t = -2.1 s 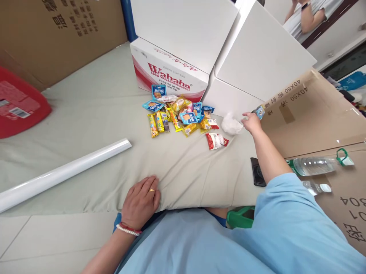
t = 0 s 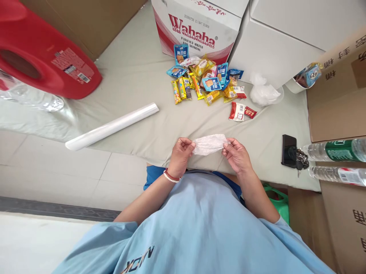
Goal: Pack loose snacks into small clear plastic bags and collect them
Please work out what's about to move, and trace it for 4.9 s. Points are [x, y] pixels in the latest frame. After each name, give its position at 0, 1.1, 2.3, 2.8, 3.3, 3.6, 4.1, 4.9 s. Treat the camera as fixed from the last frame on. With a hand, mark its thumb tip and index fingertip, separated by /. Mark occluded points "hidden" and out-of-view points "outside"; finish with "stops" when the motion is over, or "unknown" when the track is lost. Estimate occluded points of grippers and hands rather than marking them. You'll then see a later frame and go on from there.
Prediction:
clear plastic sheet: [209, 144] [205, 151] [202, 143] [217, 145] [219, 140] [202, 145] [195, 149] [207, 138]
left hand: [197, 144]/[190, 144] [191, 137]/[190, 141] [199, 149]/[191, 138] [186, 141]/[181, 142] [188, 137]/[182, 139] [184, 135]/[178, 137] [176, 151]/[171, 139] [183, 125]/[184, 132]
right hand: [224, 144]/[225, 141] [227, 143]/[228, 146] [210, 151]/[209, 152] [235, 144]/[237, 147] [240, 131]/[241, 129] [206, 133]/[197, 130] [219, 159]/[212, 162] [229, 154]/[226, 150]

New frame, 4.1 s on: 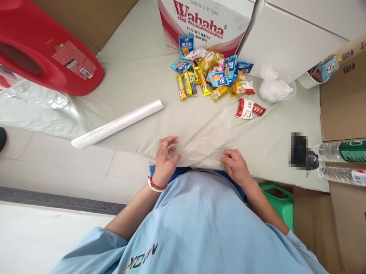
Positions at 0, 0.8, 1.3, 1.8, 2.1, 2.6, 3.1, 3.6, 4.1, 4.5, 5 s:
clear plastic sheet: [201, 148] [214, 138] [199, 134] [206, 136] [213, 135] [212, 133] [208, 132] [203, 134] [204, 131] [207, 136] [203, 136]
left hand: [182, 150]/[177, 139] [189, 123]/[189, 131] [174, 132]/[168, 126] [199, 137]/[198, 123] [196, 142]/[192, 127] [194, 131]/[195, 127] [186, 131]/[195, 123] [182, 127]/[193, 123] [204, 149]/[215, 143] [185, 121]/[179, 110] [183, 114]/[184, 115]
right hand: [226, 159]/[218, 161] [236, 154]/[233, 149] [214, 118]/[213, 120] [223, 122]/[221, 124] [245, 124]/[250, 118] [187, 155]/[181, 146] [198, 149]/[191, 144] [185, 168]/[174, 167] unknown

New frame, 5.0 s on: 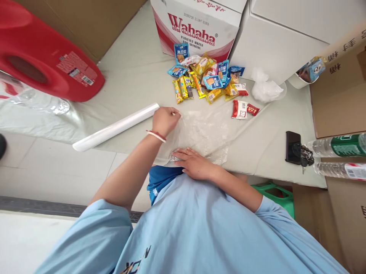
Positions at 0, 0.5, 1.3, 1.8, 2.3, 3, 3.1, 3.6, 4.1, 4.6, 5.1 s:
red and white snack packet: [240, 110] [240, 110] [240, 110] [239, 108] [201, 127] [198, 128] [199, 128] [200, 131] [200, 131] [195, 134] [195, 133]
blue snack packet: [212, 82] [212, 82] [212, 82] [212, 82] [212, 82] [212, 82] [212, 82] [213, 81] [203, 124] [201, 130] [200, 129]
left hand: [181, 115]/[181, 117] [185, 121]/[185, 117] [195, 130]/[194, 117] [196, 135]/[194, 120] [193, 133]/[194, 119] [187, 130]/[185, 115] stops
right hand: [184, 169]/[173, 166] [182, 169]/[173, 166] [222, 156]/[224, 143] [233, 112]/[245, 104] [206, 133]/[200, 121] [203, 135]/[195, 126] [202, 136]/[197, 125] [214, 88]/[213, 79] [206, 123]/[201, 119] [201, 140]/[195, 121] [197, 137]/[194, 121]

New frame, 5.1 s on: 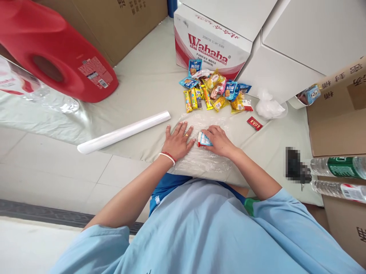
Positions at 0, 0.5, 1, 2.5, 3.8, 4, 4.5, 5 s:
clear plastic sheet: [203, 151] [200, 152] [199, 152] [208, 139] [208, 134] [207, 132] [208, 139] [204, 139]
red and white snack packet: [201, 142] [198, 144] hidden [206, 148] [210, 146] [210, 146] [210, 148] [204, 147]
left hand: [194, 140]/[193, 127] [193, 139]/[193, 127] [193, 139]/[193, 127] [181, 136]/[178, 137] [203, 140]/[208, 136] [203, 139]/[209, 135] [206, 138]/[210, 137] [201, 134]/[196, 121]
right hand: [203, 147]/[200, 131] [200, 151]/[196, 132] [201, 148]/[198, 133] [232, 144]/[232, 147] [211, 122]/[210, 115] [209, 123]/[209, 117] [211, 131]/[206, 131] [208, 143]/[201, 140]

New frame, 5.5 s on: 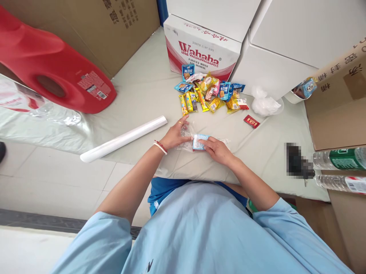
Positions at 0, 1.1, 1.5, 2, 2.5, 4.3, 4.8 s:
clear plastic sheet: [200, 142] [199, 142] [210, 142] [207, 142] [199, 139] hidden hidden
blue snack packet: [200, 142] [201, 141] [208, 140] [204, 140] [200, 139] hidden hidden
left hand: [192, 138]/[189, 116] [182, 140]/[182, 137] [202, 143]/[207, 140] [205, 150]/[208, 139] [190, 139]/[191, 139] unknown
right hand: [205, 147]/[197, 142] [202, 152]/[194, 150] [205, 156]/[198, 157] [220, 142]/[219, 142] [204, 133]/[201, 134] unknown

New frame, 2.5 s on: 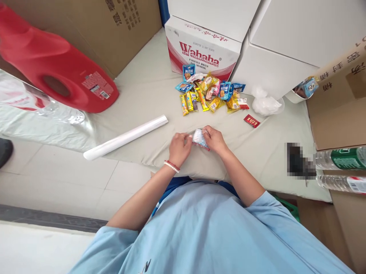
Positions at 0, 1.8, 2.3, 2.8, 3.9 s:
clear plastic sheet: [200, 139] hidden hidden [287, 96] [287, 96]
red and white snack packet: [201, 145] hidden hidden [287, 96] [287, 96]

